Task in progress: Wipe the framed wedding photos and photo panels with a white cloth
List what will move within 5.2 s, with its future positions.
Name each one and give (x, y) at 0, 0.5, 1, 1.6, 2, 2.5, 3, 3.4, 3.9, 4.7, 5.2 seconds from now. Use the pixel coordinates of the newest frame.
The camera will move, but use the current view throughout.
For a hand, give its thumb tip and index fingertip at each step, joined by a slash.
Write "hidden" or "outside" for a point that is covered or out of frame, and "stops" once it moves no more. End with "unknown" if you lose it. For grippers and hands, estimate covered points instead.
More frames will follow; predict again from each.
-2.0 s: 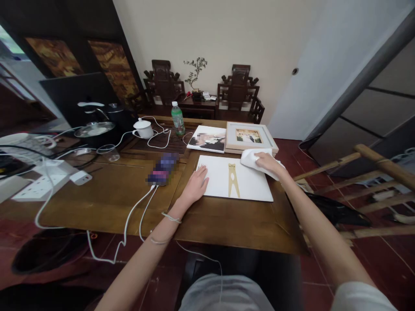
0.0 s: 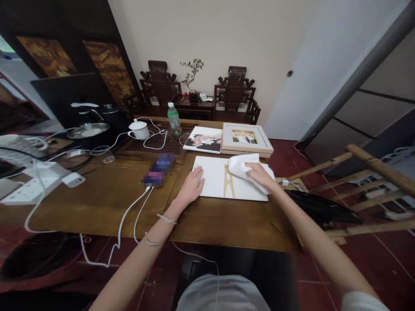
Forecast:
white cloth: (246, 168) (231, 178) (227, 168) (225, 192) (227, 164) (213, 184) (227, 160) (216, 156) (257, 180) (247, 180) (252, 173)
dark bridal photo panel with white back: (229, 178) (229, 178) (228, 178) (229, 178) (228, 179) (229, 177) (228, 178) (228, 177) (229, 178) (221, 175) (222, 163)
left hand: (204, 179)/(206, 171) (204, 179)/(206, 171) (204, 179)/(206, 170) (204, 179)/(206, 170) (204, 179)/(206, 171) (194, 166)/(199, 160) (203, 179)/(206, 172) (203, 179)/(207, 171) (203, 180)/(205, 172) (191, 158)/(192, 150) (186, 176)/(188, 156)
right hand: (250, 174)/(246, 174) (232, 195)/(222, 194) (236, 178)/(232, 178) (231, 210)/(220, 215) (229, 175)/(221, 176) (218, 201)/(207, 208) (221, 169)/(214, 169) (213, 163)/(206, 165) (261, 198)/(249, 197) (247, 199)/(238, 197) (246, 196)/(247, 195)

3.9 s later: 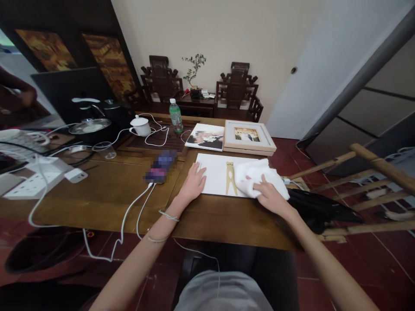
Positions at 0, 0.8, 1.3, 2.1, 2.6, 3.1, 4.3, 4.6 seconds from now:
white cloth: (259, 179) (249, 178) (254, 172) (279, 193) (265, 185) (266, 196) stops
dark bridal photo panel with white back: (231, 176) (256, 174) (234, 161) (233, 206) (199, 185) (195, 171) (191, 163) (192, 151)
white couple portrait photo panel: (206, 136) (206, 136) (206, 136) (206, 136) (206, 136) (206, 136) (206, 132) (202, 123)
left hand: (205, 177)/(206, 169) (194, 155)/(195, 148) (190, 173)/(192, 153) (198, 230)/(198, 211) (179, 213)/(179, 201) (182, 204)/(183, 195) (183, 201)/(176, 192) (186, 191)/(179, 183)
right hand: (263, 196)/(251, 195) (249, 198)/(240, 195) (249, 194)/(250, 193) (277, 176)/(273, 175) (265, 200)/(261, 202) (230, 150)/(227, 149) (209, 141)/(201, 135) (211, 128)/(205, 125)

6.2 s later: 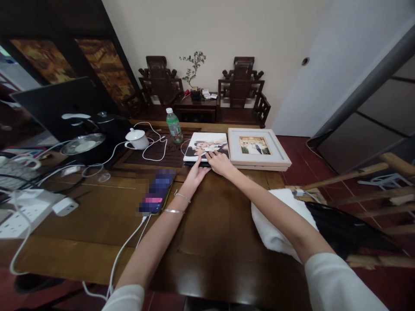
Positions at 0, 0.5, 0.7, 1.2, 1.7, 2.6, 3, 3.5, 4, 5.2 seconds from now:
white cloth: (280, 221) (280, 221) (280, 221) (280, 221) (280, 221) (280, 221) (280, 221) (291, 217) (337, 238) (271, 197)
dark bridal photo panel with white back: (200, 164) (200, 165) (212, 168) (212, 168) (212, 168) (212, 168) hidden hidden hidden hidden
framed wedding photo with golden backdrop: (255, 145) (255, 145) (255, 145) (255, 145) (253, 147) (275, 138) (247, 169) (207, 211) (229, 218) (236, 196)
left hand: (200, 155)/(207, 152) (202, 158)/(206, 163) (203, 158)/(207, 165) (216, 155)/(213, 164) (234, 155)/(227, 153) (247, 140)/(246, 142) unknown
right hand: (211, 162)/(206, 154) (209, 163)/(206, 159) (224, 157)/(218, 153) (291, 157)/(289, 158) (280, 158)/(279, 160) (323, 162)/(319, 155) (292, 262)/(287, 247) (272, 226)/(264, 219) (373, 232)/(364, 227) (279, 225)/(258, 207)

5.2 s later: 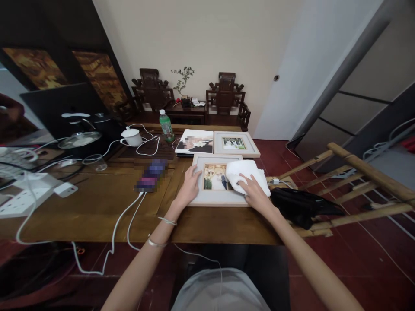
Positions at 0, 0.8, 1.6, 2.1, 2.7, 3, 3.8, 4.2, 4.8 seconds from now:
white cloth: (247, 177) (219, 156) (255, 183) (247, 168) (233, 190) (231, 189) (235, 169) (238, 159) (237, 187)
right hand: (252, 194)/(236, 183) (212, 166)/(208, 165) (257, 199)/(242, 195) (248, 183)/(236, 178) (228, 205)/(216, 202) (231, 205)/(217, 201) (238, 178)/(224, 174) (236, 170)/(227, 168) (241, 203)/(223, 198)

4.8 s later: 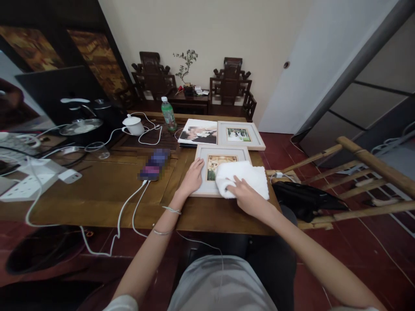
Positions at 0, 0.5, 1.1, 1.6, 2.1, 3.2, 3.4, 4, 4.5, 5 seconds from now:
white cloth: (241, 179) (238, 155) (238, 161) (237, 173) (221, 159) (263, 164) (268, 174) (261, 160) (257, 180) (239, 177)
right hand: (245, 195)/(227, 189) (235, 169)/(225, 165) (236, 175)/(223, 169) (236, 187)/(221, 186) (214, 172)/(206, 172) (259, 178)/(250, 179) (266, 190)/(253, 190) (255, 173)/(246, 173) (249, 194)/(237, 194) (234, 194)/(223, 194)

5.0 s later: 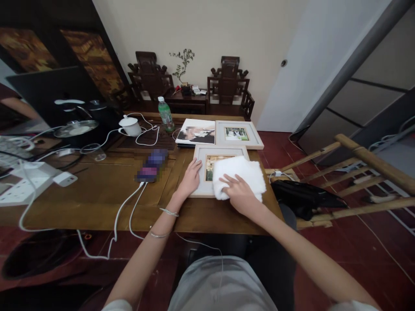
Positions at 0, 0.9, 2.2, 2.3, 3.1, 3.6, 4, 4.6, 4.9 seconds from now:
white cloth: (238, 177) (244, 160) (243, 184) (235, 181) (240, 173) (229, 154) (228, 166) (219, 159) (218, 153)
right hand: (234, 194)/(222, 194) (239, 172)/(233, 171) (242, 198)/(227, 198) (237, 197)/(221, 197) (238, 187)/(225, 186) (227, 169)/(216, 167) (225, 181)/(214, 181) (212, 172)/(205, 170) (209, 167)/(204, 165)

